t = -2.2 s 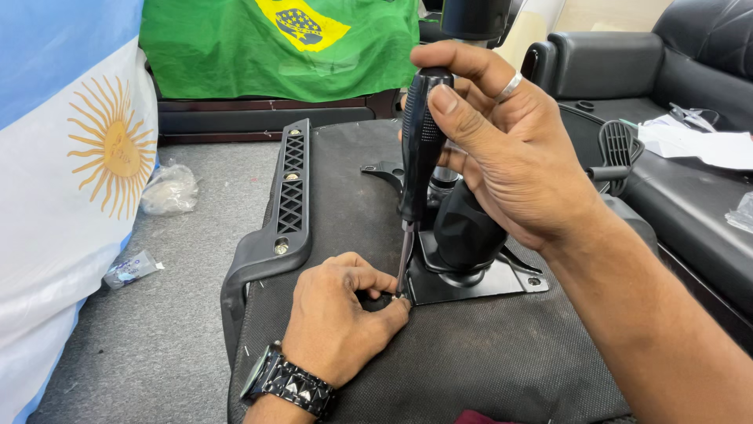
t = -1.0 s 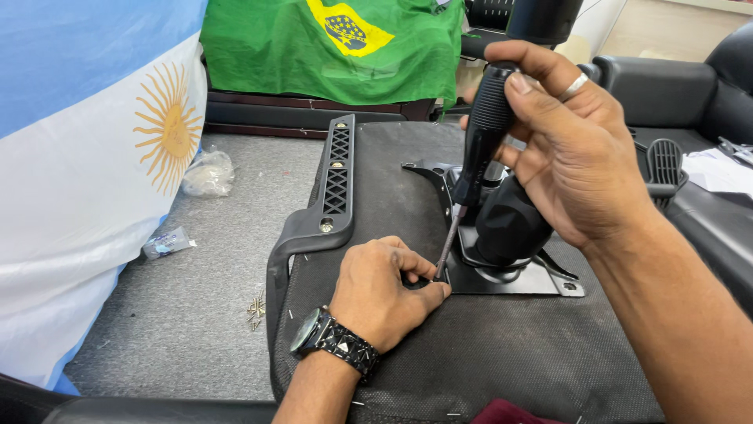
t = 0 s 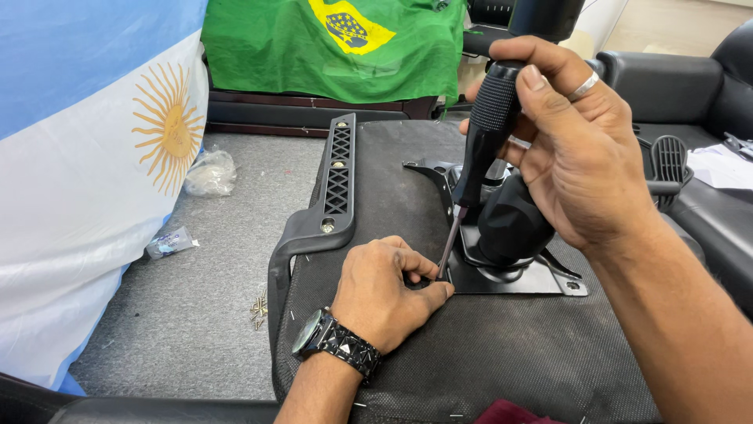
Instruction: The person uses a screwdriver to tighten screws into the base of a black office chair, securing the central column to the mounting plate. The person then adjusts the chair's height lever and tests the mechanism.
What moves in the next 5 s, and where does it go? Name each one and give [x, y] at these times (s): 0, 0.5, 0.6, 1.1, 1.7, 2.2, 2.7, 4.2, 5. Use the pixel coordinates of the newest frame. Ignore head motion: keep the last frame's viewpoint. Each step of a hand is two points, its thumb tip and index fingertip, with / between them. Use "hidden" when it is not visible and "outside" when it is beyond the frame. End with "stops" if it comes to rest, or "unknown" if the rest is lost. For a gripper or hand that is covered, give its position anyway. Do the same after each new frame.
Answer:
black-handled screwdriver: [473, 172] [468, 172] [470, 172] [475, 171] [472, 170] [465, 170] [467, 170] [477, 168] [489, 160]
right hand: [529, 84]/[501, 68] [512, 92]/[494, 63] [510, 86]/[493, 56] [526, 69]/[494, 59] [512, 83]/[490, 56] [504, 83]/[479, 53] [501, 86]/[481, 53] [529, 72]/[495, 50] [541, 67]/[505, 46]

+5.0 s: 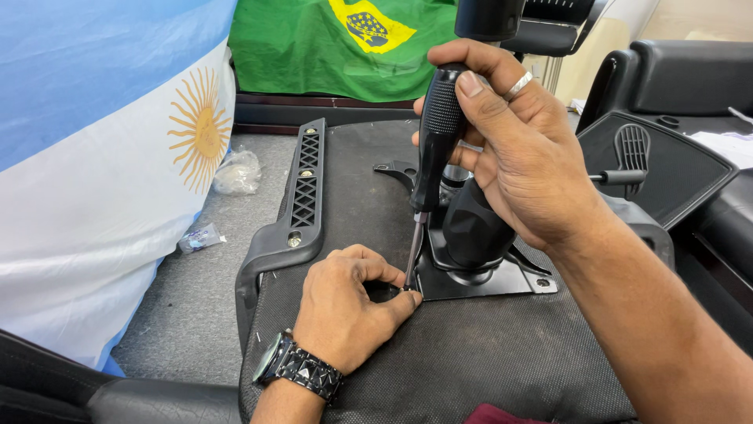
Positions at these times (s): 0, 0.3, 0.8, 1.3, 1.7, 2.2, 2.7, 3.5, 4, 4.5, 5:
black-handled screwdriver: [428, 175] [428, 175] [420, 177] [418, 172] [418, 169] [422, 170] [418, 172] [418, 174] [420, 172] [416, 174] [411, 173]
right hand: [469, 82]/[437, 61] [449, 93]/[433, 59] [442, 100]/[427, 66] [445, 100]/[426, 61] [448, 97]/[428, 69] [460, 94]/[435, 72] [457, 96]/[432, 74] [447, 88]/[424, 61] [449, 93]/[433, 70] [448, 85]/[424, 64] [450, 82]/[417, 62]

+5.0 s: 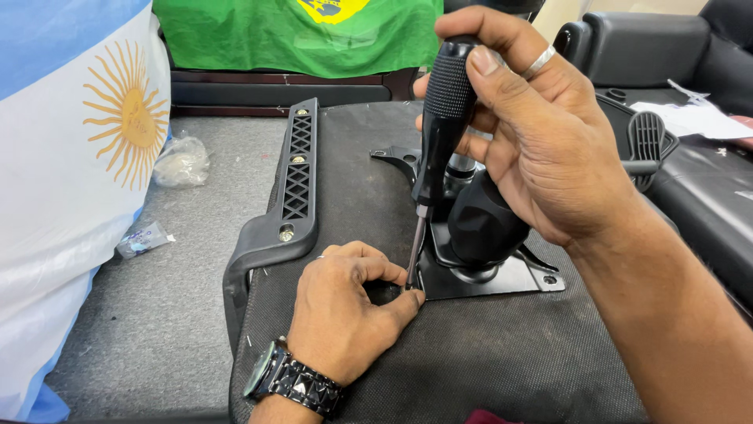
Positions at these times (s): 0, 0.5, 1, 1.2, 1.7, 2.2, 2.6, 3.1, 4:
right hand: [484, 55]/[442, 30] [467, 65]/[441, 38] [458, 77]/[441, 36] [444, 75]/[426, 31] [446, 80]/[429, 29] [444, 61]/[415, 17] [453, 55]/[419, 27] [448, 63]/[421, 30] [450, 55]/[425, 19]

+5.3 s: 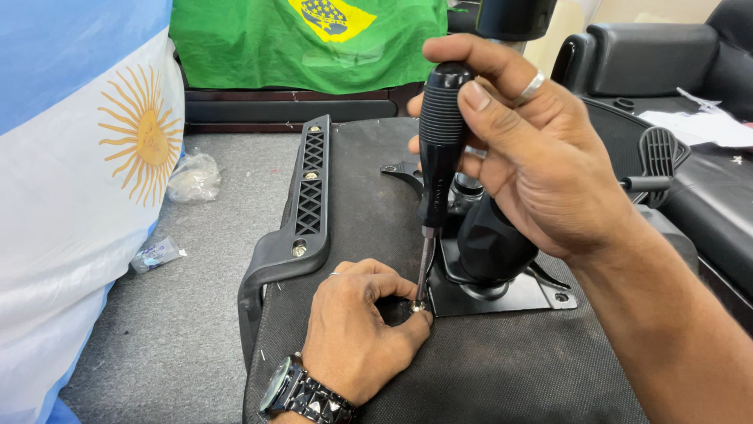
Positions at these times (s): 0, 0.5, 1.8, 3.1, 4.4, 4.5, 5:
right hand: [476, 89]/[435, 53] [463, 92]/[430, 57] [455, 91]/[437, 49] [471, 97]/[444, 52] [470, 96]/[446, 51] [463, 94]/[443, 53] [457, 95]/[442, 45]

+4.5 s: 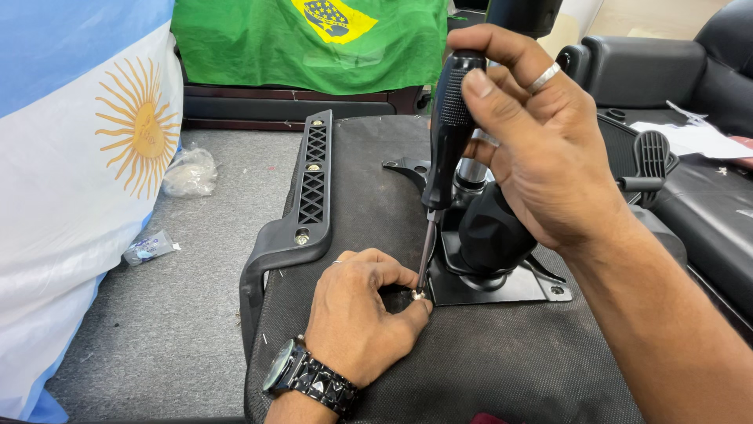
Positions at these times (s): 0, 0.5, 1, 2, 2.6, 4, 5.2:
black-handled screwdriver: [441, 172] [445, 170] [446, 168] [451, 168] [458, 170] [444, 174] [443, 172]
right hand: [472, 85]/[453, 47] [467, 85]/[453, 38] [486, 89]/[463, 44] [478, 84]/[462, 38] [509, 79]/[484, 57] [469, 82]/[451, 46] [479, 80]/[460, 46]

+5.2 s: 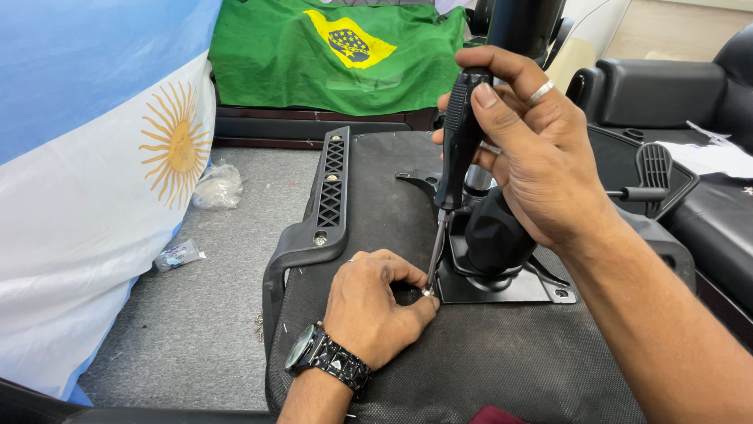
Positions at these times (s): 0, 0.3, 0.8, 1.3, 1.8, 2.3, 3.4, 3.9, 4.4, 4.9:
right hand: [482, 97]/[466, 68] [480, 97]/[468, 60] [484, 103]/[470, 61] [480, 102]/[465, 61] [486, 102]/[466, 62] [478, 100]/[468, 60] [470, 104]/[472, 65] stops

